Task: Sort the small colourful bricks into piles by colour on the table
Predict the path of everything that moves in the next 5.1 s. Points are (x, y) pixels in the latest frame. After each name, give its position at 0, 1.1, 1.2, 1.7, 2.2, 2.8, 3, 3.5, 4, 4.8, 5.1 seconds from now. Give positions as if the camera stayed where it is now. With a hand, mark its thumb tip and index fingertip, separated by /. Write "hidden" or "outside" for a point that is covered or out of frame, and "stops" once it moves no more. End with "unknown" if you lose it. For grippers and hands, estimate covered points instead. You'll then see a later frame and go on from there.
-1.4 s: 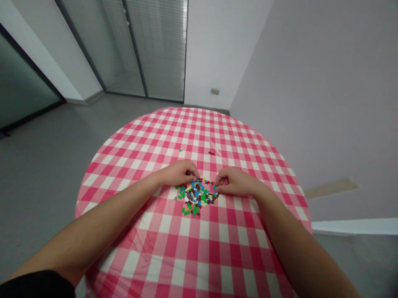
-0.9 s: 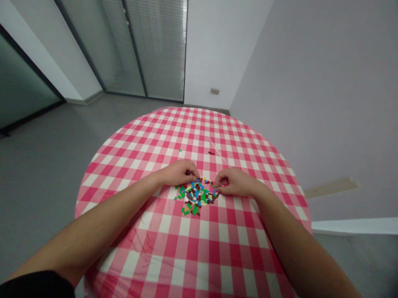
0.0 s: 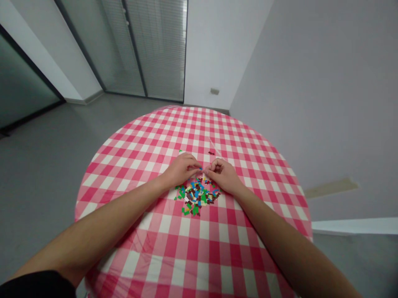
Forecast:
small blue brick: (203, 171) (194, 164) stops
small green brick: hidden hidden hidden hidden (181, 188) (183, 187) (182, 173) (178, 152) stops
left hand: (200, 169)/(201, 169) (193, 164)/(195, 163) (192, 164)/(194, 163) (174, 191)/(175, 188) (173, 188)/(177, 190) (177, 188)/(179, 190) (178, 174)/(182, 173) (176, 153)/(176, 153) (176, 150)/(175, 152) (178, 151)/(177, 154) (181, 161)/(181, 164)

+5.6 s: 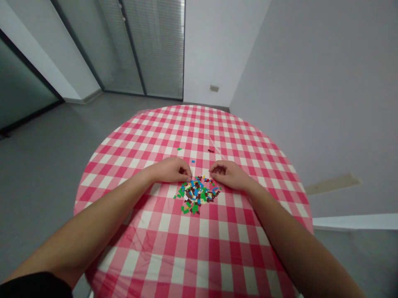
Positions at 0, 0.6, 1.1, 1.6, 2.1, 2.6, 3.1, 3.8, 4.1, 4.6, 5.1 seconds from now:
small brown brick: (211, 181) (210, 181) (212, 170) (208, 166) (208, 168) (201, 174) (202, 173) (209, 167) (209, 166) (208, 170) (206, 170)
right hand: (212, 176)/(209, 174) (214, 183)/(210, 183) (212, 173)/(211, 172) (209, 170)/(205, 166) (209, 171)/(207, 167) (208, 170)/(205, 168) (205, 174)/(200, 176) (207, 169)/(210, 168) (208, 168)/(214, 162) (206, 172)/(209, 167) (206, 172)/(204, 165)

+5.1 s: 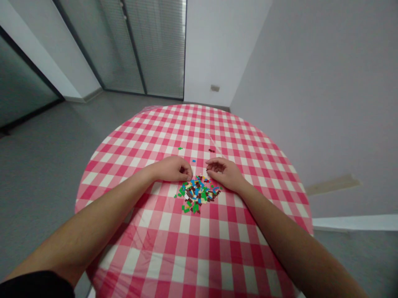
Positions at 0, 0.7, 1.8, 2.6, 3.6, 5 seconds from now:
small brown brick: (208, 170) (207, 165) (215, 162) (215, 153) stops
small blue brick: hidden hidden hidden hidden (189, 178) (192, 163)
left hand: (188, 179)/(189, 181) (187, 179)/(189, 181) (188, 180)/(188, 182) (188, 180)/(188, 181) (188, 180)/(189, 180) (191, 166)/(191, 167)
right hand: (207, 172)/(206, 165) (209, 168)/(206, 167) (221, 164)/(214, 166) (221, 163)/(211, 157) (216, 167)/(212, 167) (217, 180)/(216, 180)

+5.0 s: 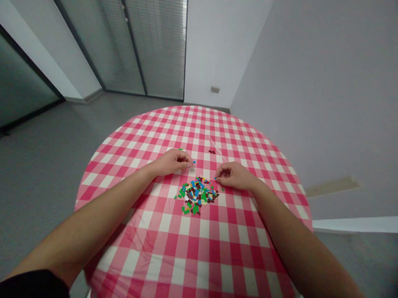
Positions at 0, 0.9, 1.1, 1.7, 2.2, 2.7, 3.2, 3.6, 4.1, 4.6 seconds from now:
small blue brick: (192, 164) (194, 157) (196, 158) (195, 154) (194, 158) (194, 154) (192, 162) (192, 161) (195, 160) hidden
small blue brick: (216, 179) (214, 179) (214, 179) (214, 179) (214, 179) (214, 180) (214, 180) (213, 180) (214, 173) (204, 170)
left hand: (192, 166)/(192, 167) (196, 162)/(192, 156) (196, 159)/(194, 158) (195, 155)/(194, 145) (196, 159)/(194, 152) (193, 160)/(194, 155) (191, 164)/(193, 163) (191, 163)/(193, 163) (195, 163)/(194, 163) (202, 170)/(204, 170)
right hand: (218, 181)/(217, 181) (217, 182)/(213, 181) (217, 182)/(213, 181) (217, 181)/(213, 180) (217, 182)/(214, 181) (217, 182)/(214, 181) (217, 181)/(214, 181) (217, 181)/(214, 181) (214, 176)/(215, 173) (205, 174)/(211, 171)

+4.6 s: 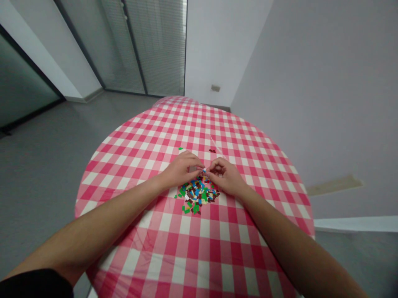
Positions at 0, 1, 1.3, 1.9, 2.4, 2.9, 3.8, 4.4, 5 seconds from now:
small blue brick: (205, 170) (205, 167) (204, 169) (205, 169) (205, 168) (188, 154) (193, 162) stops
left hand: (202, 170)/(204, 170) (203, 167)/(202, 172) (203, 168)/(203, 174) (204, 173)/(206, 175) (204, 172)/(204, 172) (186, 154)/(186, 158) (193, 162)/(192, 166) unknown
right hand: (205, 174)/(211, 172) (206, 171)/(210, 168) (208, 171)/(209, 169) (208, 171)/(210, 169) (209, 170)/(209, 168) (213, 169)/(211, 169) (211, 176)/(207, 175) stops

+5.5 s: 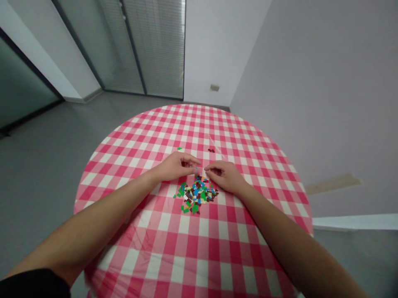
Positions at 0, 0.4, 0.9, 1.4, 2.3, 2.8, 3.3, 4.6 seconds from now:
left hand: (196, 172)/(200, 168) (200, 170)/(201, 167) (202, 172)/(199, 171) (201, 170)/(201, 172) (201, 168)/(200, 172) (200, 166)/(200, 172) (186, 164)/(187, 167) (178, 190)/(182, 187)
right hand: (208, 172)/(204, 172) (205, 169)/(203, 167) (203, 171)/(201, 170) (204, 169)/(202, 171) (204, 167)/(202, 170) (203, 168)/(202, 167) (206, 168)/(205, 169) (202, 170)/(195, 166)

